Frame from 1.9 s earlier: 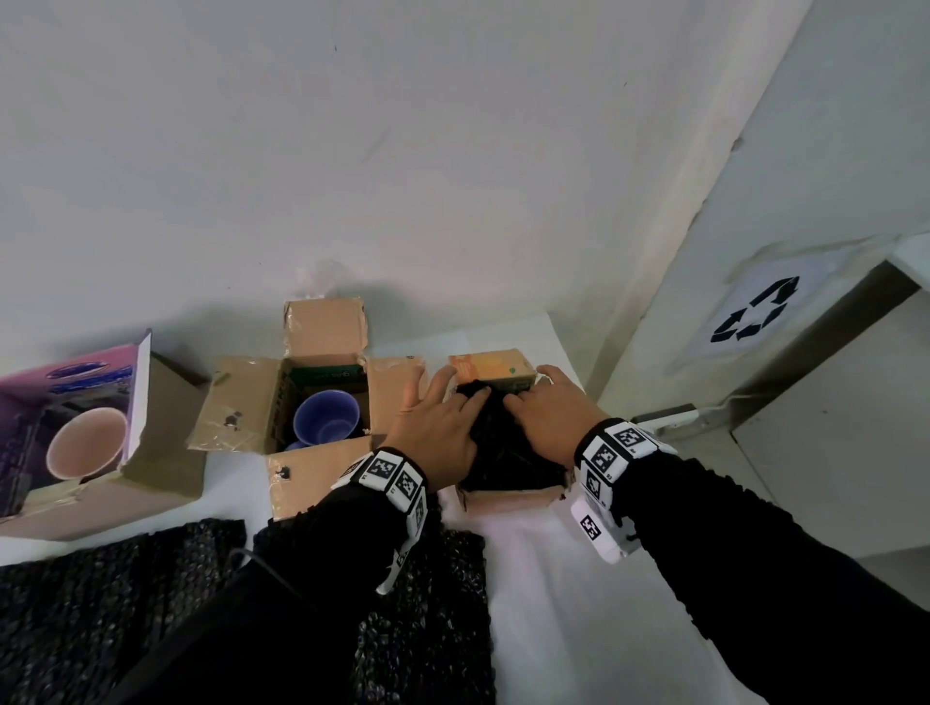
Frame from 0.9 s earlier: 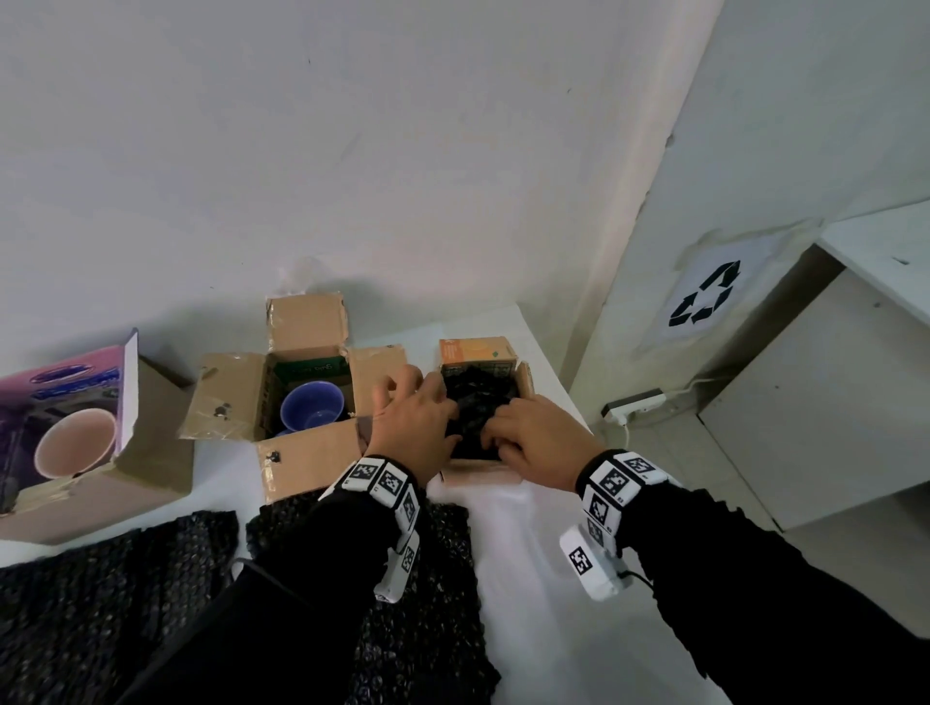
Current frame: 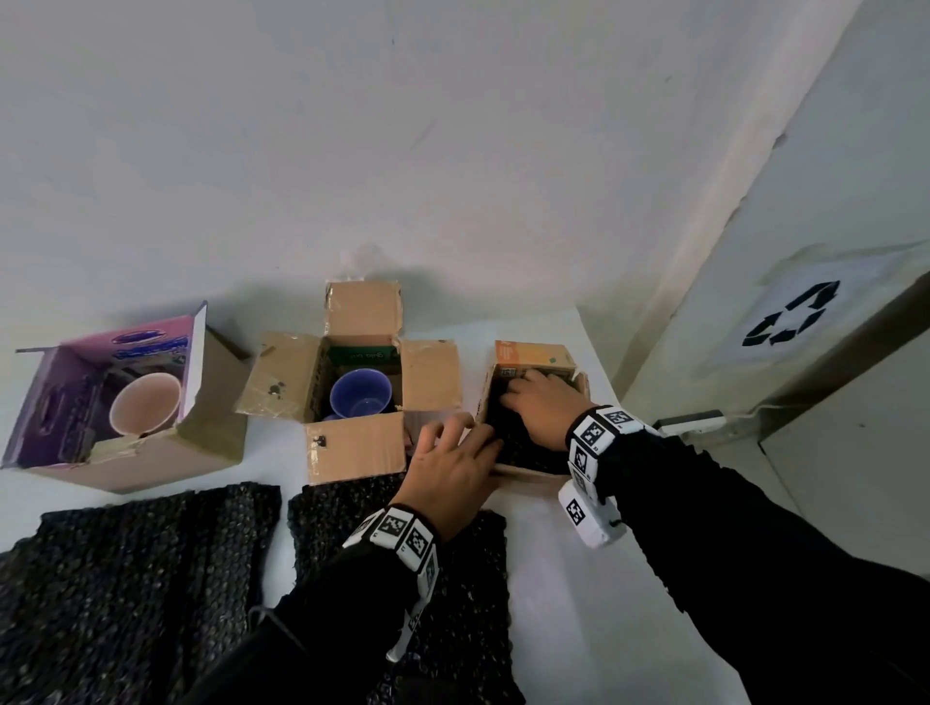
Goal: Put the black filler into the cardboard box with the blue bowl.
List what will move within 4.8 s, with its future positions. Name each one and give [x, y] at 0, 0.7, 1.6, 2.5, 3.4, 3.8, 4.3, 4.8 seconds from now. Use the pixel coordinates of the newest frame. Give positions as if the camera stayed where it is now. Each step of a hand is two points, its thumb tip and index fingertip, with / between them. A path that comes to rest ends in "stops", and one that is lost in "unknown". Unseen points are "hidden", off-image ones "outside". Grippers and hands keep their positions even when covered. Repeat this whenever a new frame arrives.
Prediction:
black bubble wrap filler: [517, 427] [528, 419] [527, 421] [529, 421] [520, 416] [520, 419] [533, 415] [533, 415]
left hand: [499, 479]/[494, 449] [511, 480]/[489, 453] [509, 481]/[492, 457] [510, 493]/[495, 471] [483, 483]/[502, 481] [488, 484]/[499, 474] [504, 480]/[510, 436] [509, 478]/[496, 391]
right hand: [521, 413]/[503, 404] [561, 413]/[567, 405] [581, 421]/[566, 407] [558, 449]/[570, 440] [557, 439]/[552, 415] [556, 409]/[550, 403] [563, 348]/[587, 340] [545, 304]/[556, 293]

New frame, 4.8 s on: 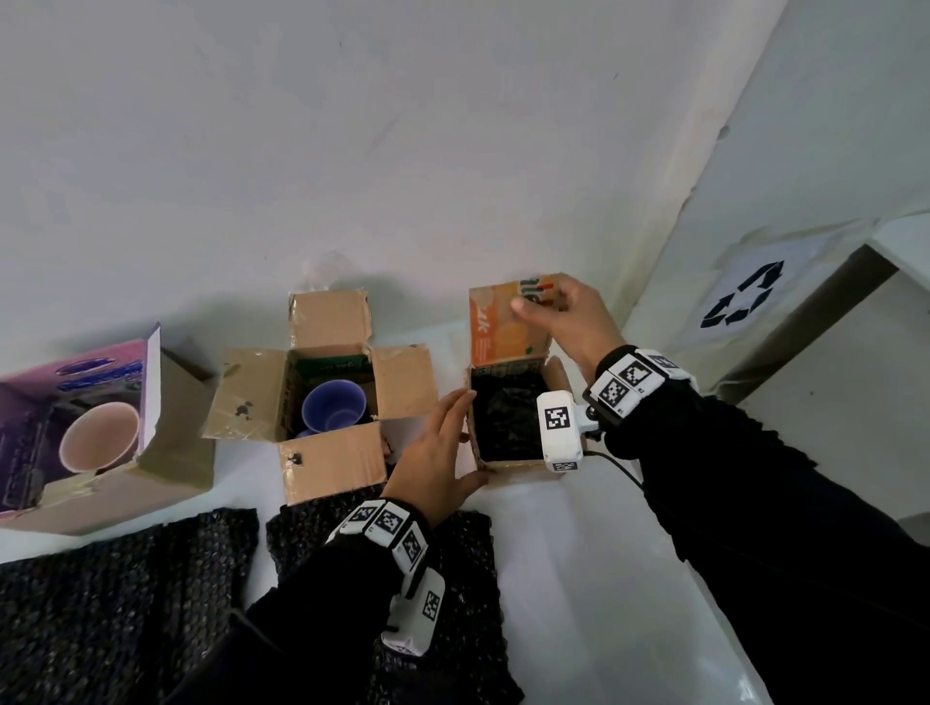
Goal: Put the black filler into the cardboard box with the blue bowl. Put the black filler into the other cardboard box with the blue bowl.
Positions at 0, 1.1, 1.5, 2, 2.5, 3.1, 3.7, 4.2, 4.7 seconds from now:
small cardboard box with orange flap: [514, 400] [517, 414] [513, 412] [512, 387] [497, 347] stops
black bubble wrap filler: [450, 603] [450, 603] [450, 603] [450, 603] [450, 603] [390, 643] [414, 651] [414, 599] [328, 399]
left hand: [491, 477]/[472, 392] [495, 459]/[485, 417] [490, 466]/[487, 417] [487, 431]/[480, 389] [473, 389]/[471, 365] [341, 587]/[343, 583] [357, 638]/[363, 596] [360, 585]/[354, 570] [274, 458]/[269, 391]
right hand: [513, 303]/[522, 291] [543, 491]/[546, 487] [513, 467]/[552, 437] [537, 431]/[537, 395] [522, 383]/[522, 352] [386, 626]/[404, 574] [476, 541]/[458, 521] [459, 532]/[459, 520] [396, 413]/[382, 392]

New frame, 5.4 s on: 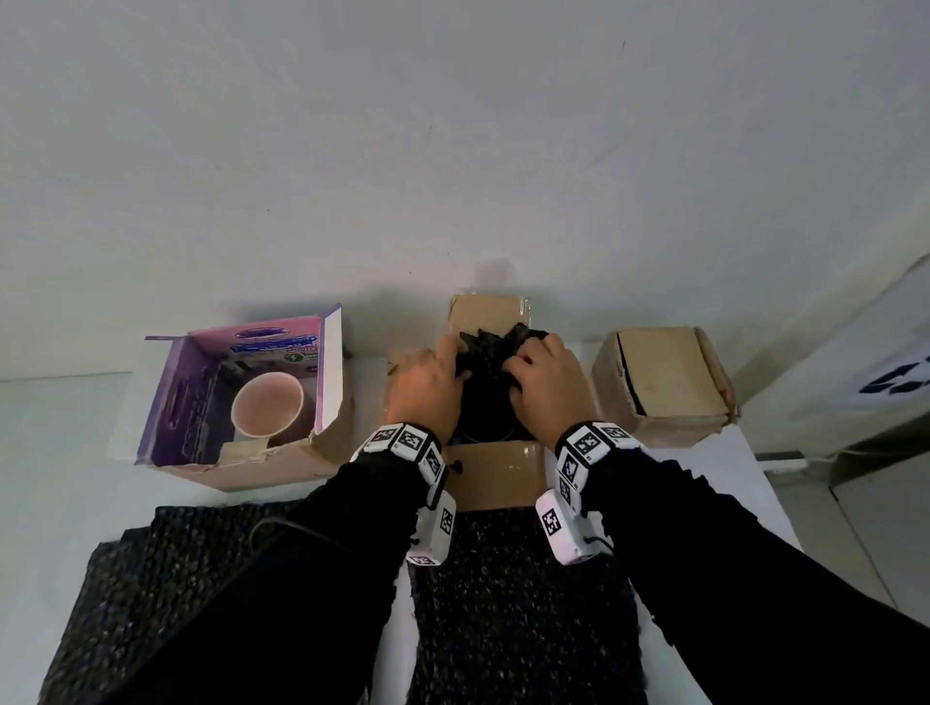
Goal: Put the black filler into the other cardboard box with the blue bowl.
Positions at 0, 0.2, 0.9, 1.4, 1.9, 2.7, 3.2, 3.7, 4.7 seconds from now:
black bubble wrap filler: [488, 378] [483, 379] [480, 388] [477, 378] [472, 368] [485, 374] stops
black bubble wrap filler: [523, 611] [523, 611] [523, 611] [523, 611] [523, 611] [523, 611] [523, 611] [517, 642] [506, 500]
left hand: [464, 372]/[456, 351] [466, 371]/[460, 359] [445, 382]/[453, 373] [449, 394]/[455, 377] [445, 395]/[446, 387] [465, 405]/[453, 406] [470, 590]/[473, 552] [506, 639]/[508, 543] [463, 581]/[478, 538]
right hand: [520, 394]/[513, 379] [510, 393]/[503, 375] [479, 407]/[472, 367] [487, 377]/[490, 364] [489, 381]/[484, 379] [519, 376]/[512, 375] [526, 606]/[548, 567] [544, 626]/[537, 612] [519, 604]/[520, 569]

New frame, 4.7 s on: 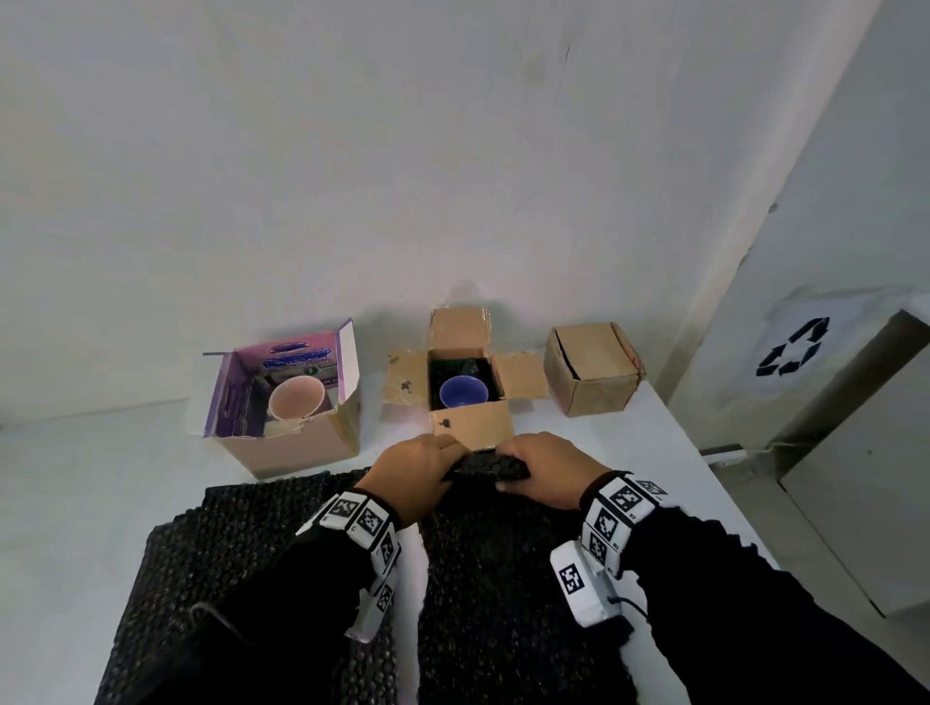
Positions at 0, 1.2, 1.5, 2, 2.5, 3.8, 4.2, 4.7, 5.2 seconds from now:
black bubble wrap filler: [487, 468] [477, 424] [478, 429] [473, 429] [468, 427] hidden [452, 407] [439, 385] [447, 390]
left hand: [456, 472]/[464, 455] [447, 408]/[453, 412] [452, 400]/[454, 405] [460, 403]/[453, 393] [461, 415]/[451, 416] [458, 413]/[448, 405] [451, 409]/[448, 396] [446, 377]/[439, 380] [440, 386]/[445, 391]
right hand: [497, 488]/[495, 470] [480, 398]/[476, 400] [475, 393]/[485, 406] [472, 406]/[478, 398] [480, 404]/[472, 405] [487, 384]/[486, 385] [494, 384]/[492, 384] [471, 395]/[469, 397] [481, 403]/[476, 408]

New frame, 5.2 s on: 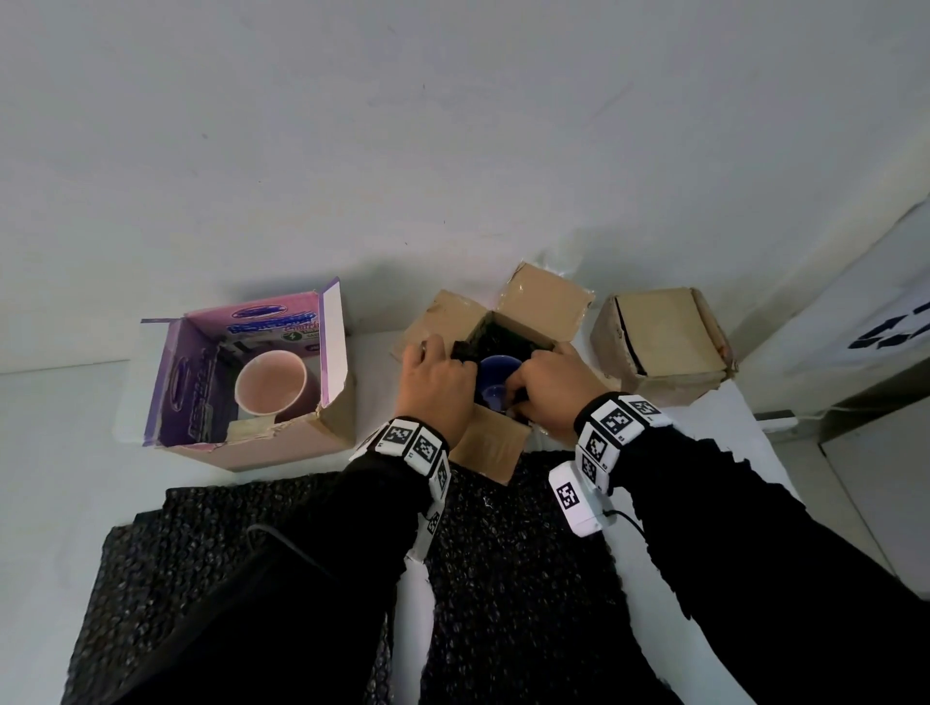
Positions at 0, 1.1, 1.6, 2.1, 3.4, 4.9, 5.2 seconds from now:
black bubble wrap filler: [465, 356] [473, 386] [475, 387] hidden hidden hidden hidden
black bubble wrap filler: [530, 581] [530, 581] [530, 581] [530, 581] [530, 581] [530, 581] [511, 591]
left hand: [458, 379]/[464, 381] [461, 404]/[454, 399] [458, 413]/[457, 391] [451, 420]/[449, 404] [451, 418]/[442, 409] [472, 564]/[488, 497] [479, 595]/[511, 501]
right hand: [511, 401]/[503, 406] [478, 389]/[466, 368] [484, 388]/[464, 366] [511, 382]/[518, 377] [479, 407]/[480, 399] [537, 579]/[562, 549] [545, 566]/[536, 553]

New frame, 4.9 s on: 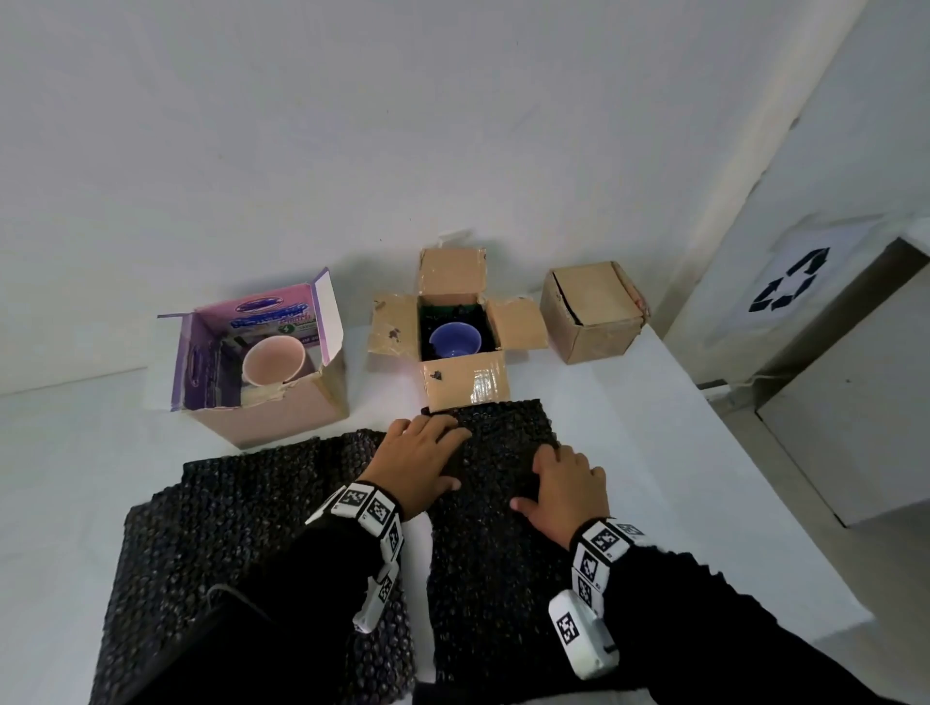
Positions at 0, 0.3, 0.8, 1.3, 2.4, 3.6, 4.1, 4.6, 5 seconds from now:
black bubble wrap filler: [497, 531] [497, 524] [499, 453] [476, 395] [430, 338] [435, 355] [435, 360] [438, 345] [431, 356]
left hand: [461, 482]/[468, 428] [468, 504]/[487, 422] [459, 440]/[473, 425] [414, 421]/[424, 403] [432, 358]/[416, 360] [413, 353]/[416, 343] [419, 361]/[416, 361] [413, 353]/[408, 353] [428, 363]/[414, 374]
right hand: [515, 493]/[533, 469] [519, 475]/[512, 466] [498, 487]/[510, 466] [498, 413]/[500, 395] [442, 312]/[430, 308] [444, 346]/[423, 332] [441, 353]/[415, 343] [428, 351]/[427, 341] [426, 345]/[436, 335]

